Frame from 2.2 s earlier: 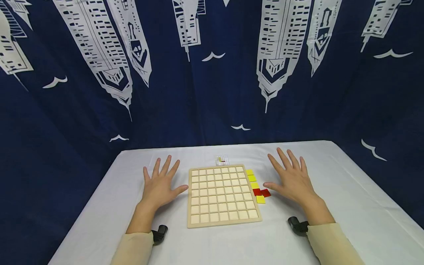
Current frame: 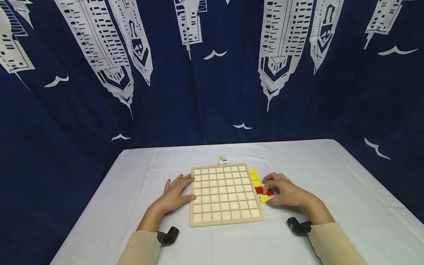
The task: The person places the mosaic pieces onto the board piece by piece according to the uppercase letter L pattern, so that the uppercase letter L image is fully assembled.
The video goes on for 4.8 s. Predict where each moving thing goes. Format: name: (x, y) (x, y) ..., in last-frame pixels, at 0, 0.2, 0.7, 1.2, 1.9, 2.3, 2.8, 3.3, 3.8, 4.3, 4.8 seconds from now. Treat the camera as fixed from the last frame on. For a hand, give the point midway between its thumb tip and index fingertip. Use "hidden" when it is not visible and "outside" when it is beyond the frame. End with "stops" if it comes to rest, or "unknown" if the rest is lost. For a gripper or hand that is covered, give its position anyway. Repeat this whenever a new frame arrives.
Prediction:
yellow square tile: (264, 198) (264, 195) (262, 187) (251, 180) (230, 175) (221, 174) (215, 176) stops
right hand: (271, 199) (271, 197) (269, 189) (257, 182) (236, 176) (227, 175) (220, 177) (219, 177) (218, 177) (220, 175) (225, 172)

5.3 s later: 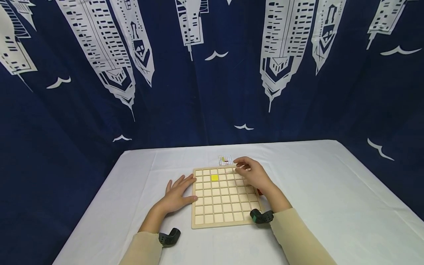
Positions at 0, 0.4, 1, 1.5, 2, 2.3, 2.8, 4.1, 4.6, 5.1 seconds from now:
yellow square tile: (254, 172) (254, 172) (254, 172) (254, 172) (258, 173) (259, 172) (259, 171) (233, 171) (222, 178) (219, 182)
right hand: (239, 166) (251, 163) (259, 166) (260, 170) (263, 171) (264, 171) (263, 171) (236, 171) (226, 178) (222, 183)

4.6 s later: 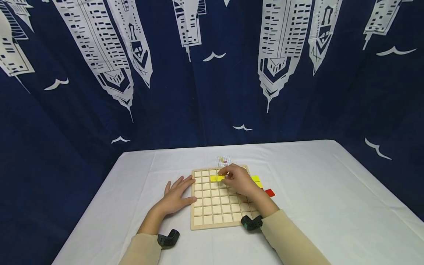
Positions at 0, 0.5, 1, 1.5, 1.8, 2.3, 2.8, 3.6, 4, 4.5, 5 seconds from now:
yellow square tile: (221, 178) (217, 182) (217, 186) stops
right hand: (225, 178) (221, 183) (221, 186) (219, 186) (219, 186) (222, 181) (238, 168) (256, 165) (259, 169) (259, 175) (259, 174)

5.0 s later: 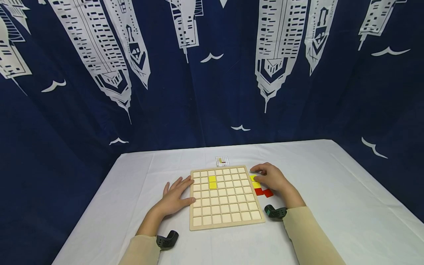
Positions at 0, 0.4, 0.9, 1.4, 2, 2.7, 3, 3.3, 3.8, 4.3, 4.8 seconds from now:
yellow square tile: (253, 178) (254, 177) (254, 176) (254, 175) (250, 171) (240, 172) (234, 174) (228, 178) (219, 186) (215, 191) (214, 192)
right hand: (258, 174) (259, 175) (260, 176) (259, 175) (256, 172) (246, 173) (239, 175) (234, 179) (224, 187) (220, 192) (219, 192)

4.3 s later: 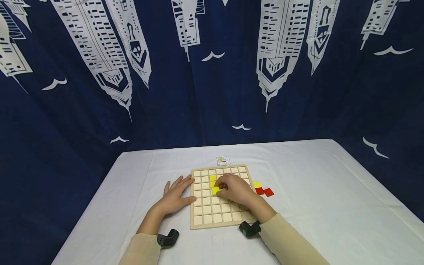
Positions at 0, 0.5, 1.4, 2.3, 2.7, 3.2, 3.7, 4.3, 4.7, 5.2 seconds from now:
right hand: (221, 191) (220, 192) (223, 186) (246, 170) (255, 170) (259, 177) (260, 182) (261, 180) stops

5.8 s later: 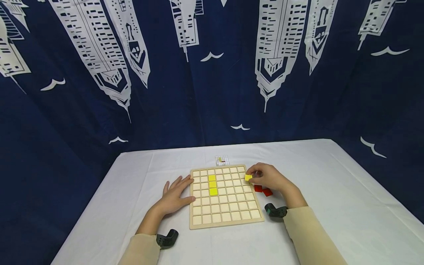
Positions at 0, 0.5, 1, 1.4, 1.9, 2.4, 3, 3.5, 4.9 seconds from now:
yellow square tile: (248, 177) (234, 181) (223, 190) (216, 197) stops
right hand: (252, 178) (239, 182) (227, 191) (220, 198) (219, 200) (225, 190) (249, 175) (258, 181) (260, 186)

